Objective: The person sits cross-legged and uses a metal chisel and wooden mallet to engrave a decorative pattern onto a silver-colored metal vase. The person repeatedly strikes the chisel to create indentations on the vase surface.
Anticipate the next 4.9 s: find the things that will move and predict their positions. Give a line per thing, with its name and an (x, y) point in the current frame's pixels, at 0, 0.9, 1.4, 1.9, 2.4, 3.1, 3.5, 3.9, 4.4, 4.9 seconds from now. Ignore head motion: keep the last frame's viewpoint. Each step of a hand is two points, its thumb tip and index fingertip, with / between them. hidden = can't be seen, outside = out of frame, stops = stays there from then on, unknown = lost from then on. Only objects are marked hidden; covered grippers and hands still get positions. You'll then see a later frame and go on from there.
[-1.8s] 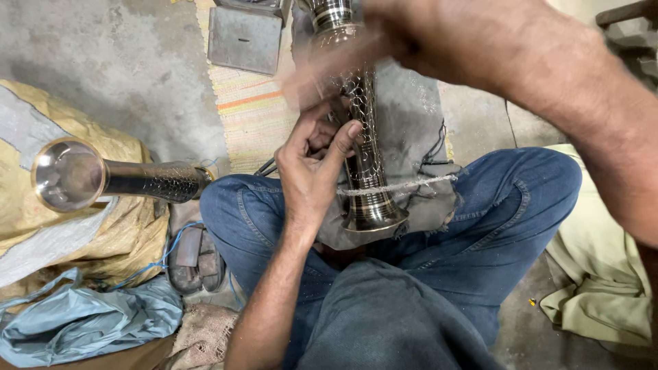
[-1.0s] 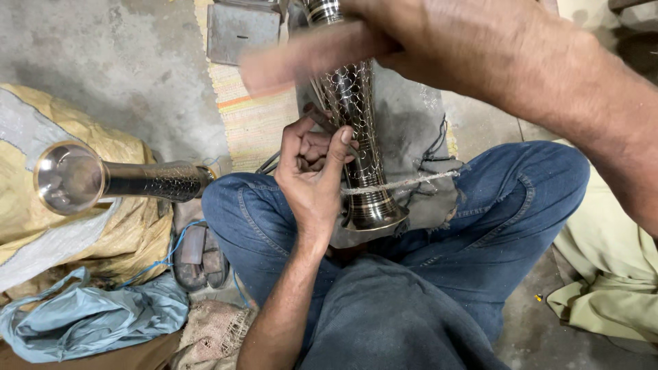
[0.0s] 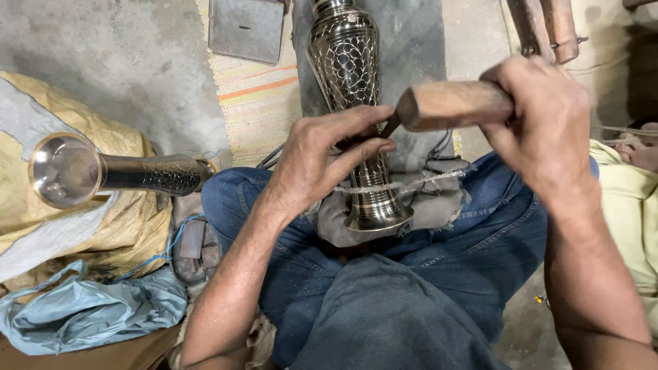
wooden mallet: (463, 105) (487, 68) (411, 56) (366, 54) (314, 51) (465, 103) (464, 111) (452, 44) (373, 52) (288, 60)
metal chisel: (389, 127) (372, 116) (360, 110) (323, 130) (347, 120) (392, 121) (391, 135) (361, 114) (332, 129) (322, 136)
left hand: (385, 151)/(387, 111) (367, 134)/(375, 99) (363, 126)/(360, 99) (338, 134)/(324, 124) (358, 127)/(341, 96) (383, 146)/(395, 111) (386, 156)/(396, 125) (357, 138)/(354, 104) (345, 139)/(332, 115) (338, 139)/(323, 132)
right hand: (473, 89)/(489, 78) (474, 85)/(497, 65) (459, 65)/(469, 34) unknown

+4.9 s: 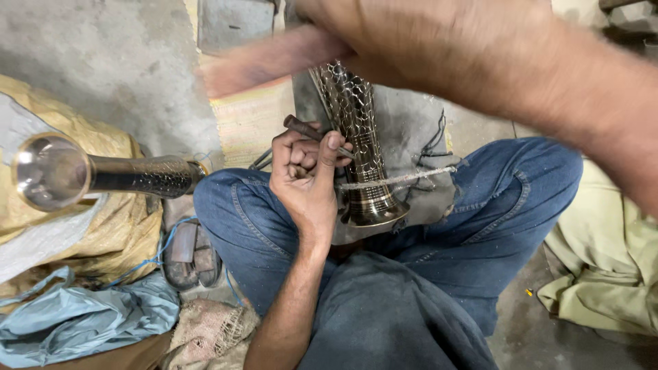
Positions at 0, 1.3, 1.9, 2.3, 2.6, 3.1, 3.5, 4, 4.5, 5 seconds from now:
wooden mallet: (283, 58) (418, 91) (356, 70) (420, 71) (437, 104) (468, 177) (491, 188) (484, 166) (453, 155) (420, 75)
metal chisel: (316, 135) (370, 98) (368, 96) (366, 95) (383, 101) (408, 136) (414, 152) (405, 134) (399, 137) (364, 108)
left hand: (332, 137)/(317, 130) (369, 123)/(368, 88) (335, 124)/(311, 113) (370, 120)/(361, 89) (383, 125)/(380, 95) (391, 153)/(406, 130) (393, 165)/(415, 148) (388, 154)/(404, 127) (389, 158)/(404, 125) (369, 130)/(360, 100)
right hand: (371, 9)/(387, 13) (427, 106)/(444, 90) (409, 51)/(414, 28) (434, 107)/(443, 57) (443, 134)/(454, 102) (446, 203)/(468, 176) (455, 204)/(482, 188) (452, 190)/(480, 182) (449, 180)/(468, 150) (443, 96)/(461, 65)

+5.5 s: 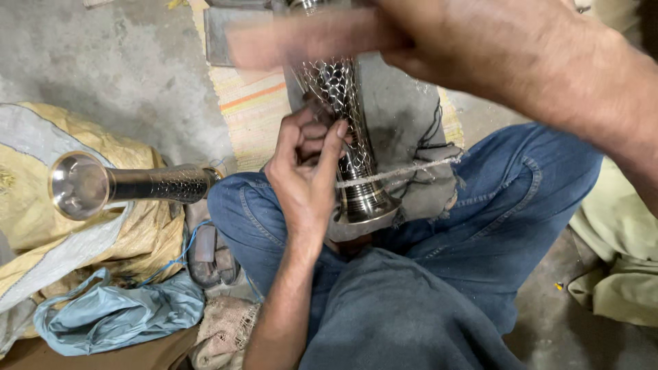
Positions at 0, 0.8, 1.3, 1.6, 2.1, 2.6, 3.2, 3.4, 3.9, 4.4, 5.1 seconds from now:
wooden mallet: (319, 37) (312, 136) (359, 185) (358, 198) (440, 111) (523, 152) (474, 69) (422, 95) (333, 33) (306, 118) (303, 114)
metal chisel: (325, 115) (329, 152) (331, 171) (334, 171) (379, 110) (409, 153) (371, 113) (357, 116) (326, 122) (343, 159) (339, 140)
left hand: (339, 127)/(321, 112) (333, 164)/(300, 153) (335, 176)/(321, 174) (332, 174)/(323, 176) (375, 140)/(376, 103) (386, 167)/(413, 146) (369, 139)/(369, 97) (372, 139)/(371, 98) (342, 131)/(326, 115) (340, 149)/(326, 156) (342, 140)/(338, 144)
right hand: (391, 30)/(395, 15) (391, 77)/(399, 59) (385, 116)/(395, 90) (430, 120)/(431, 108) (445, 131)/(455, 97) (470, 118)/(486, 118) (448, 95)/(480, 81) (450, 88)/(465, 64) (386, 36)/(385, 19) (349, 52)/(321, 44) (352, 59)/(345, 39)

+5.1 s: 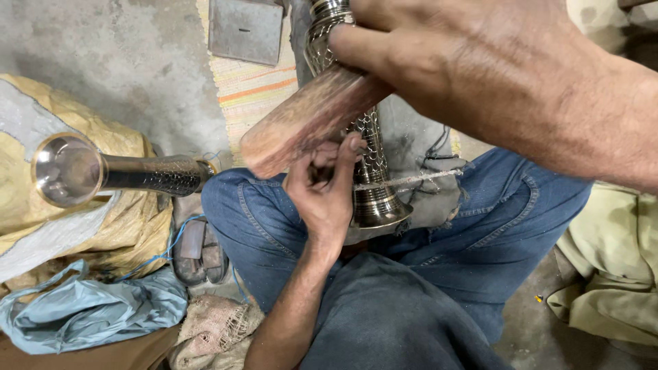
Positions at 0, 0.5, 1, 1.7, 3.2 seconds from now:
wooden mallet: (321, 115) (328, 103) (337, 110) (327, 69) (383, 32)
metal chisel: (344, 144) (338, 144) (349, 157) (335, 132) (340, 126)
left hand: (348, 144)/(343, 148) (356, 147)/(338, 151) (343, 148)/(333, 142) (353, 140)/(340, 133) (352, 143)/(348, 117)
right hand: (376, 65)/(372, 44) (394, 51)/(385, 36) (388, 66)/(385, 46) (404, 34)/(402, 23) (422, 54)/(455, 20)

